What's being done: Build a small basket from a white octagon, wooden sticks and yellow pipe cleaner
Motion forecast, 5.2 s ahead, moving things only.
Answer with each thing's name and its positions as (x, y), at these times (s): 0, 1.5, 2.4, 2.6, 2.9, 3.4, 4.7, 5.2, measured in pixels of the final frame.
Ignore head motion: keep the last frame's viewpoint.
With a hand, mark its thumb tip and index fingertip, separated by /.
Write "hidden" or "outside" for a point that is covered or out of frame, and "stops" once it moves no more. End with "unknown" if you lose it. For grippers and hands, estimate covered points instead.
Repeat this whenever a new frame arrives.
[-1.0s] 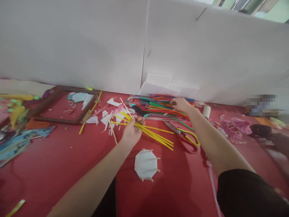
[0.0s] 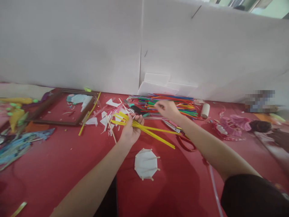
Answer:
yellow pipe cleaner: hidden hidden hidden hidden (169, 94) (144, 126) hidden hidden
left hand: (131, 114)/(133, 116) (138, 114)/(135, 118) (124, 114)/(132, 118) (124, 115)/(132, 118) (132, 113)/(134, 118) (136, 115)/(135, 117) (133, 112)/(134, 118) (134, 112)/(134, 119)
right hand: (155, 106)/(153, 109) (158, 97)/(153, 97) unknown

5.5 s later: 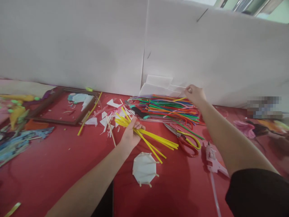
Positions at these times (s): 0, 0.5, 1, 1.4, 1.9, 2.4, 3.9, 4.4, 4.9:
pile of multicolored pipe cleaners: (167, 108) (167, 108) (167, 108) (167, 108) (166, 108) (166, 106) (169, 94) (165, 108) (165, 108)
yellow pipe cleaner: (176, 99) (183, 69) (144, 130) hidden hidden hidden hidden hidden hidden
left hand: (137, 115)/(135, 122) (137, 115)/(134, 122) (132, 115)/(134, 120) stops
right hand: (184, 91)/(185, 92) (199, 68)/(190, 73) (148, 129)/(148, 131) (172, 111)/(170, 100) (166, 112)/(169, 97) (167, 106)/(169, 100) (173, 94)/(172, 87) (165, 107)/(164, 103) unknown

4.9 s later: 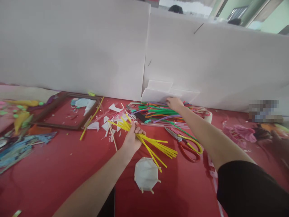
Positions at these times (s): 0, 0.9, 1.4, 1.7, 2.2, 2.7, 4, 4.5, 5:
bunch of yellow pipe cleaners: (144, 137) (144, 138) (143, 135) (141, 134) (142, 136) (143, 136) (142, 137) (141, 136) (156, 124)
left hand: (133, 121)/(137, 125) (135, 121)/(137, 125) (137, 119)/(135, 122) (130, 121)/(133, 124) (130, 122)/(133, 127) (131, 121)/(134, 126) (133, 122)/(135, 127) (130, 121)/(131, 131) (128, 116)/(129, 121)

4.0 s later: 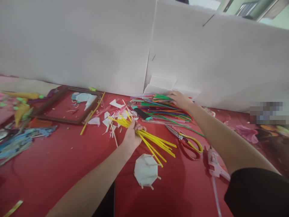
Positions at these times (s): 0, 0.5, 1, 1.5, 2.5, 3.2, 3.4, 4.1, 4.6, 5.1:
bunch of yellow pipe cleaners: (143, 133) (142, 133) (157, 122) (163, 123) (166, 128) stops
white octagon with wooden sticks: (146, 170) (146, 170) (146, 170) (146, 170) (142, 158) (159, 158) (160, 158) (163, 162) (163, 162) (152, 145)
yellow pipe cleaner with bent tip: hidden hidden hidden hidden (204, 173) (182, 176) (178, 176) (179, 181) (180, 178) (180, 159)
left hand: (134, 119)/(136, 123) (131, 117)/(132, 127) (129, 113)/(130, 117) (130, 116)/(126, 127) (142, 176)/(135, 151) (159, 175)/(149, 150) (160, 175)/(154, 152) (160, 189)/(153, 142) (158, 178)/(158, 151) (149, 156)/(144, 137)
right hand: (172, 101)/(166, 98) (158, 108)/(158, 101) (161, 122)/(156, 122) (168, 123)/(163, 119) (197, 158)/(205, 137) (176, 157)/(172, 153) (172, 157)/(169, 156) (173, 155)/(173, 160) (175, 152)/(172, 151) (179, 143)/(178, 141)

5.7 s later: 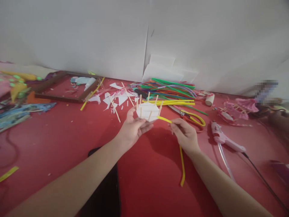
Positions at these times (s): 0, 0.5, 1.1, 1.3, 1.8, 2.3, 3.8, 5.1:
white octagon with wooden sticks: (148, 112) (153, 117) (156, 119) (156, 119) (155, 118) (155, 119) (157, 118) (154, 117)
yellow pipe cleaner with bent tip: (179, 140) (184, 144) (183, 150) (184, 152) (185, 152) (189, 155) (190, 159) (189, 168)
left hand: (147, 119)/(138, 106) (154, 123)/(145, 112) (155, 124)/(148, 114) (154, 124)/(147, 115) (157, 127)/(149, 115) (159, 129)/(156, 121) (162, 130)/(153, 120) (156, 131)/(153, 125)
right hand: (172, 124)/(171, 124) (176, 130)/(172, 128) (171, 133)/(164, 131) (168, 134)/(162, 131) (173, 132)/(162, 130) (167, 133)/(161, 130) (170, 132)/(162, 129) (159, 142)/(158, 145)

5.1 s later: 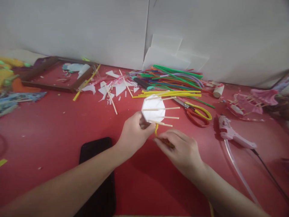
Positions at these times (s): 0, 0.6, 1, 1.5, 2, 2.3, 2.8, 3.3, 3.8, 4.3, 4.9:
white octagon with wooden sticks: (154, 109) (155, 109) (156, 110) (160, 111) (158, 111) (160, 111) (163, 113) (160, 113) (161, 115) (160, 113) (161, 111)
yellow pipe cleaner with bent tip: (192, 168) (190, 151) (191, 154) (190, 157) (183, 167) (183, 167) (183, 169) (189, 172) (196, 166) (196, 166) (188, 173)
left hand: (155, 125)/(152, 118) (153, 124)/(151, 119) (157, 125)/(156, 118) (163, 127)/(160, 119) (159, 129)/(157, 117) (160, 131)/(158, 118) (162, 134)/(161, 120) (164, 128)/(162, 122) (165, 129)/(163, 123) (164, 128)/(163, 120) (161, 134)/(161, 121)
right hand: (159, 137)/(157, 140) (175, 130)/(171, 132) (177, 129)/(173, 126) (172, 130)/(167, 129) (164, 127)/(165, 130) (165, 127)/(169, 134) (166, 126)/(175, 136) (167, 131)/(162, 127) (167, 132)/(164, 130) (169, 131)/(165, 130) (166, 128)/(166, 129)

